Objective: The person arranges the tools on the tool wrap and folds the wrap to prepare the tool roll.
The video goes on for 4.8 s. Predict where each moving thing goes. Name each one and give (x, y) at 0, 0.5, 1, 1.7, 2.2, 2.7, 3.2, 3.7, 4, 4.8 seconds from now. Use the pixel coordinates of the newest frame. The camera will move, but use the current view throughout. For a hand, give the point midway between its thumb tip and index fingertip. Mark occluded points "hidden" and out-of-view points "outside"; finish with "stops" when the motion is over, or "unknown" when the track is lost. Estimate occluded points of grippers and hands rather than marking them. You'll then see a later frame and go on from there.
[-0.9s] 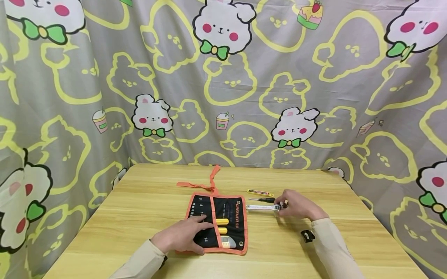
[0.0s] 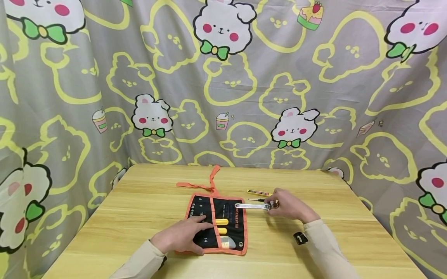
silver adjustable wrench: (254, 206) (246, 211) (241, 215) (236, 215) (234, 215) (234, 215) (234, 215) (232, 215) stops
right hand: (268, 209) (260, 214) (254, 217) (249, 219) (246, 219) (247, 219) (254, 219) (251, 218) (246, 217) (242, 218)

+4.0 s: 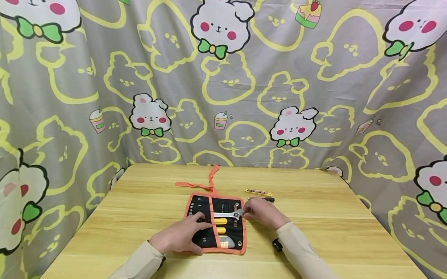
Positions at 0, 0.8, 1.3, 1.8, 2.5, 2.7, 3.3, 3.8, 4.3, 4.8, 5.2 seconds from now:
right hand: (245, 217) (241, 217) (239, 218) (236, 217) (234, 217) (234, 217) (229, 218) (230, 218) (242, 206) (262, 199) (269, 200)

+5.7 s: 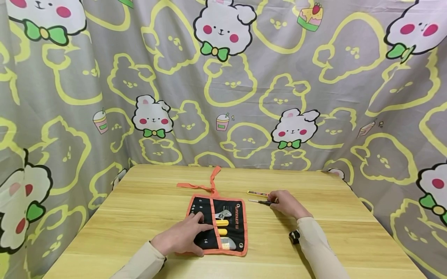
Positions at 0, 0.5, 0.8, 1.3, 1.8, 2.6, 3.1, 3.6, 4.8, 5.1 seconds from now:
black-handled screwdriver: (263, 202) (261, 199) (257, 200) (250, 201) (240, 205) (231, 207) stops
right hand: (270, 206) (268, 203) (264, 202) (257, 203) (249, 207) (239, 209) (235, 210) stops

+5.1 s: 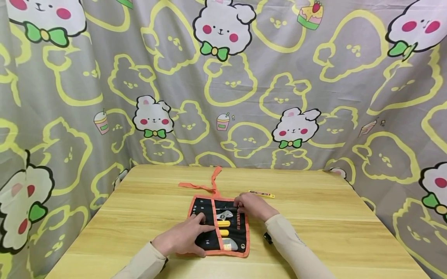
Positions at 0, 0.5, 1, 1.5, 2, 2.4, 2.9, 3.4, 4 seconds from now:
black-handled screwdriver: (228, 208) (226, 208) (223, 209) (223, 209) (222, 208) stops
right hand: (236, 212) (232, 210) (230, 211) (231, 211) (226, 210) (228, 211) (226, 212) (225, 212) (223, 211)

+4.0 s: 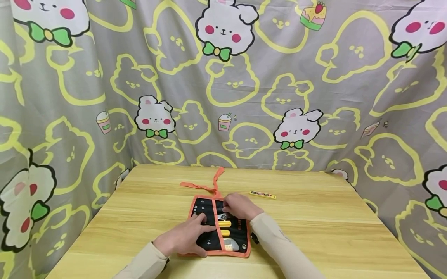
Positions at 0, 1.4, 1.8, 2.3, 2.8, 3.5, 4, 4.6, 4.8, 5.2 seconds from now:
right hand: (224, 212) (222, 213) (222, 213) (236, 205) (254, 200) (270, 197) stops

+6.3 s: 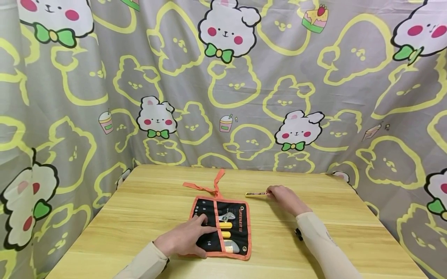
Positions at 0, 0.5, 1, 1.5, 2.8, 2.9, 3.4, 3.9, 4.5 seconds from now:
yellow utility knife: (258, 194) (250, 195) (242, 200) (232, 204) stops
right hand: (269, 197) (260, 198) (252, 202) (242, 204) (238, 207) stops

